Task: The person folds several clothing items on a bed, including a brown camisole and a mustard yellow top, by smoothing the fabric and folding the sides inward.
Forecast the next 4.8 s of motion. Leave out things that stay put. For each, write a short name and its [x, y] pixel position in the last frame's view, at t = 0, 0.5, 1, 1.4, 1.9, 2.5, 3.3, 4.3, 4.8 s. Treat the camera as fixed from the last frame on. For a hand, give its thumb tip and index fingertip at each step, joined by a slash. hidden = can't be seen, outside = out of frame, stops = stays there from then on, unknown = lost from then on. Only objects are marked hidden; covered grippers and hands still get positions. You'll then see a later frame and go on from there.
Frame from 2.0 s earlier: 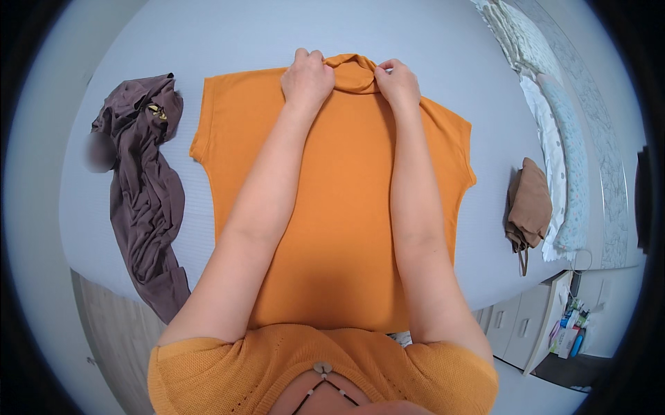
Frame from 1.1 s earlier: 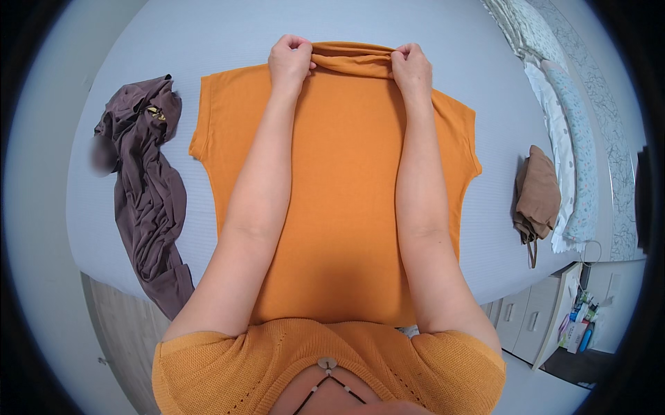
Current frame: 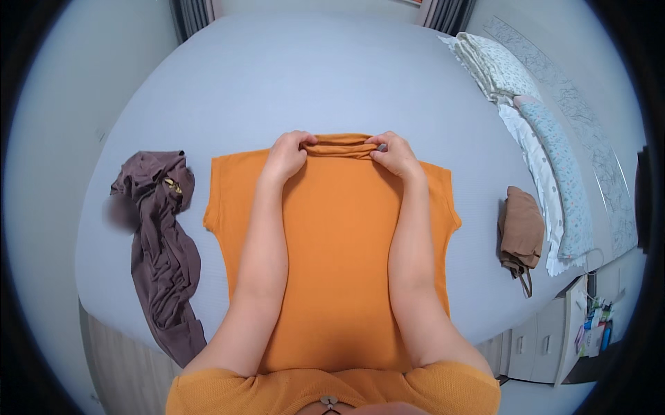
left hand: [300, 147]/[310, 140] [299, 145]/[302, 135] [299, 139]/[297, 137] [302, 141]/[302, 127] [307, 142]/[307, 140] [306, 126]/[302, 135] [309, 115]/[301, 121] [336, 147]/[325, 127] [333, 145]/[324, 124]
right hand: [374, 150]/[370, 141] [374, 145]/[374, 139] [374, 143]/[381, 143] [376, 146]/[375, 143] [375, 141]/[374, 141] [376, 130]/[380, 136] [376, 125]/[375, 125] [347, 144]/[350, 127] [352, 140]/[363, 119]

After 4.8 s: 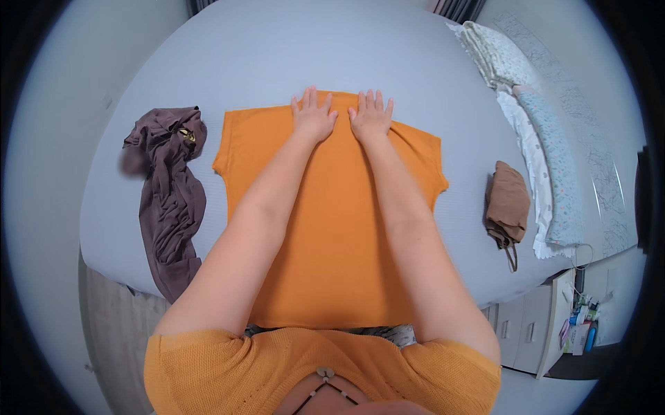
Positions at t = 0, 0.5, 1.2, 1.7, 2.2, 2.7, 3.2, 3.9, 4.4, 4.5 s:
mustard yellow top: [337, 202] [329, 205] [335, 207] [331, 212] [335, 209] [335, 207] [332, 212] [331, 218] [330, 223] [330, 225]
left hand: [335, 112]/[327, 93] [300, 153]/[290, 129] [368, 147]/[359, 125] [387, 139]/[375, 115] [385, 140]/[378, 117] [386, 175]/[383, 153] [352, 133]/[355, 126] [379, 156]/[375, 131] [389, 134]/[391, 110] [382, 130]/[383, 108]
right hand: [352, 109]/[364, 92] [336, 155]/[347, 133] [440, 147]/[442, 149] [431, 135]/[438, 138] [427, 145]/[444, 134] [431, 159]/[436, 139] [372, 164]/[366, 151] [410, 274]/[429, 247] [414, 302]/[421, 294] [399, 309]/[405, 300]

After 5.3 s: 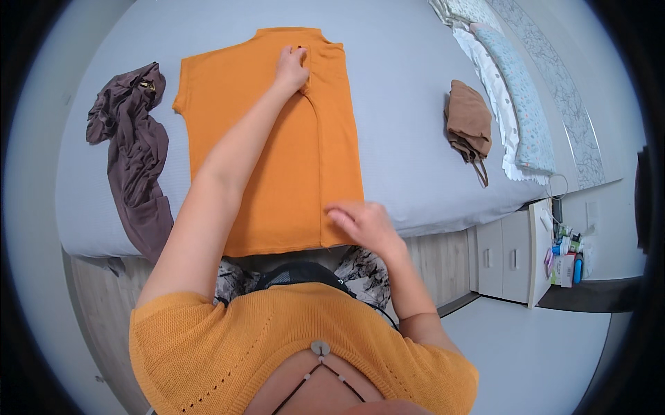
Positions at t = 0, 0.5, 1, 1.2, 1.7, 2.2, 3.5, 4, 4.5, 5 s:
mustard yellow top: [281, 140] [280, 139] [281, 140] [276, 142] [263, 143] [253, 144] [293, 134] [295, 136] [299, 133] [300, 130]
left hand: [305, 67]/[301, 50] [312, 87]/[306, 69] [284, 69]/[287, 61] [260, 86]/[259, 75] [203, 239]/[190, 219] [222, 247]/[207, 216] [278, 244]/[289, 238] [275, 246]/[291, 241] [277, 238]/[280, 226] [253, 129]/[250, 118]
right hand: [331, 216]/[334, 208] [331, 62]/[331, 51] [307, 74]/[310, 57] [308, 71]/[310, 55] [192, 78]/[199, 66] [191, 78]/[191, 63] [267, 59]/[278, 40] [282, 67]/[288, 45] [253, 99]/[258, 81] [271, 58]/[270, 55]

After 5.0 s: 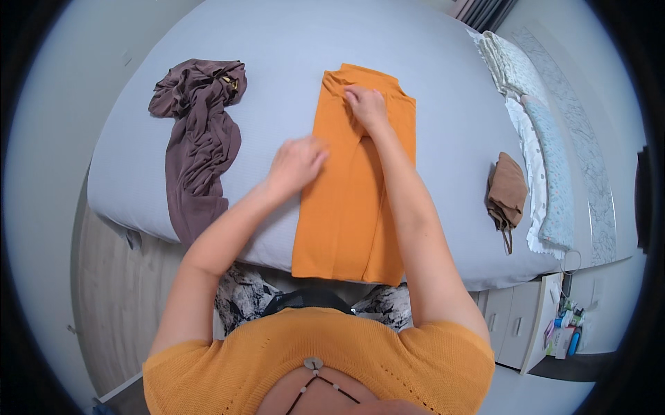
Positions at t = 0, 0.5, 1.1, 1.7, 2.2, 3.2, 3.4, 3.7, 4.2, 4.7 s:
left hand: [324, 157]/[322, 146] [325, 79]/[319, 75] [329, 75]/[318, 78] [331, 99]/[329, 84] [356, 108]/[360, 89] [374, 146]/[378, 137] [373, 143]/[375, 137] [368, 135]/[368, 131] [372, 142]/[371, 129] [367, 127]/[365, 115]
right hand: [349, 93]/[348, 90] [353, 85]/[360, 86] [359, 85]/[369, 78] [347, 92]/[351, 81] [387, 82]/[386, 75] [380, 94]/[384, 95] [380, 92]/[384, 93] [375, 89]/[382, 91] [383, 103]/[382, 92] [389, 97]/[391, 88]

